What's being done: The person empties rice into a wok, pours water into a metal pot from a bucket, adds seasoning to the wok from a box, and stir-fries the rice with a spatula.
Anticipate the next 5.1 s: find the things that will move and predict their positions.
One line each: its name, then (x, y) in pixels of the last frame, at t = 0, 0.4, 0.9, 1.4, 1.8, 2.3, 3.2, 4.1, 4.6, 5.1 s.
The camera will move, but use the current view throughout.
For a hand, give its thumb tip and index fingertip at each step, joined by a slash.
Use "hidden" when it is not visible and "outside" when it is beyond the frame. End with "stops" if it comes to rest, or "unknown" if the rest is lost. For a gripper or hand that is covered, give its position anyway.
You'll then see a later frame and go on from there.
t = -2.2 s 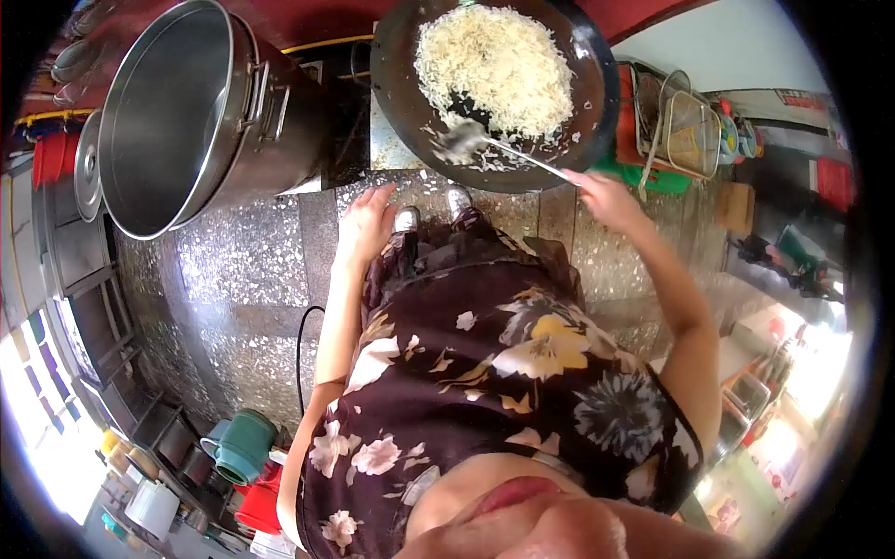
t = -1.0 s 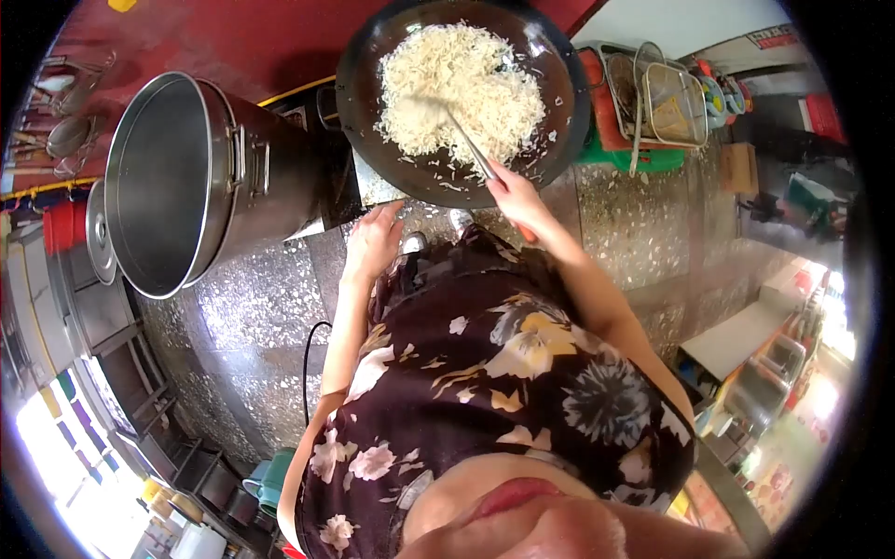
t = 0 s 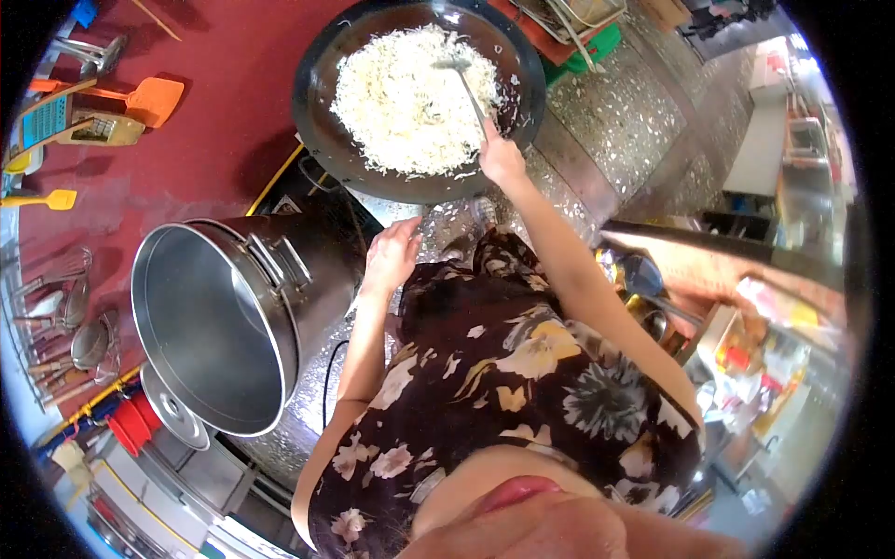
metal spatula with red handle: (471, 98) (502, 186) (580, 313) (597, 504) hidden hidden hidden hidden hidden hidden
crumpled white tissue: hidden hidden hidden hidden hidden hidden (685, 483) (685, 483) (644, 518) outside
left hand: (417, 237)/(417, 219) (451, 249)/(459, 234) (598, 292)/(609, 279) (589, 505)/(600, 506) (584, 511)/(591, 511) (668, 435)/(656, 429) (648, 479)/(641, 478) (677, 506)/(680, 511) (640, 522)/(639, 523) outside
right hand: (484, 144)/(487, 119) (505, 232)/(502, 204) (602, 305)/(591, 295) (605, 459)/(609, 442) (594, 480)/(596, 467) (637, 474)/(637, 468) (620, 476)/(619, 471) (611, 524)/(610, 521) (595, 546)/(595, 540) outside

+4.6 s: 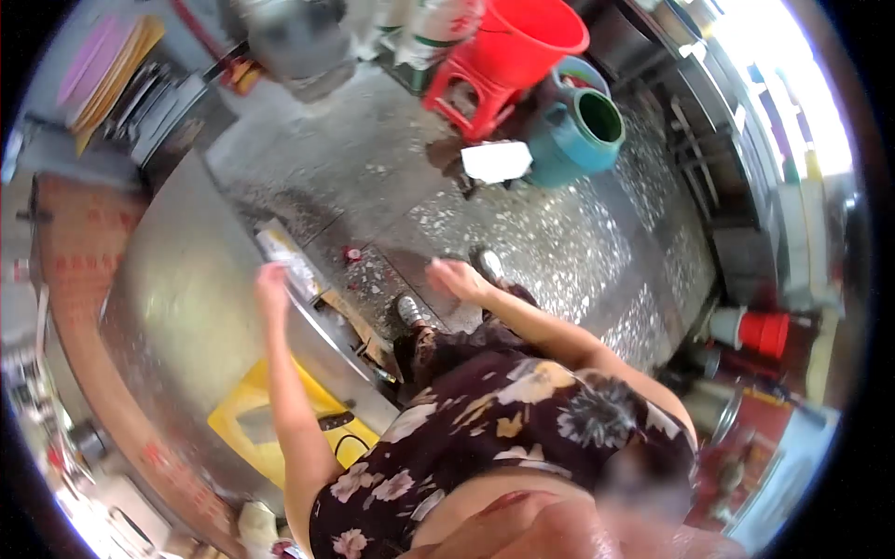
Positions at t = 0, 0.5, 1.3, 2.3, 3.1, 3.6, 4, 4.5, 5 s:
yellow cutting board: (287, 426) (287, 426) (287, 426) (322, 455) (318, 461) (306, 466) stops
crumpled white tissue: (270, 268) (585, 110) hidden hidden hidden hidden hidden hidden hidden
large translucent plastic bin: (133, 520) (133, 520) (133, 520) (133, 520) (133, 520) (124, 524) (118, 510) (180, 503) (632, 512)
left hand: (283, 274)/(284, 268) (579, 157)/(578, 129) (492, 214)/(479, 205) (416, 497)/(427, 504) (415, 480)/(437, 496) (350, 438)/(351, 472) (351, 437)/(351, 472) (319, 541)/(312, 534) (736, 462)/(729, 468)
right hand: (437, 265)/(430, 269) (590, 106)/(581, 119) (510, 106)/(507, 100) (267, 380)/(255, 353) (268, 370)/(263, 347) (114, 521)/(117, 521) (97, 500)/(100, 500) (80, 431)/(79, 424) outside

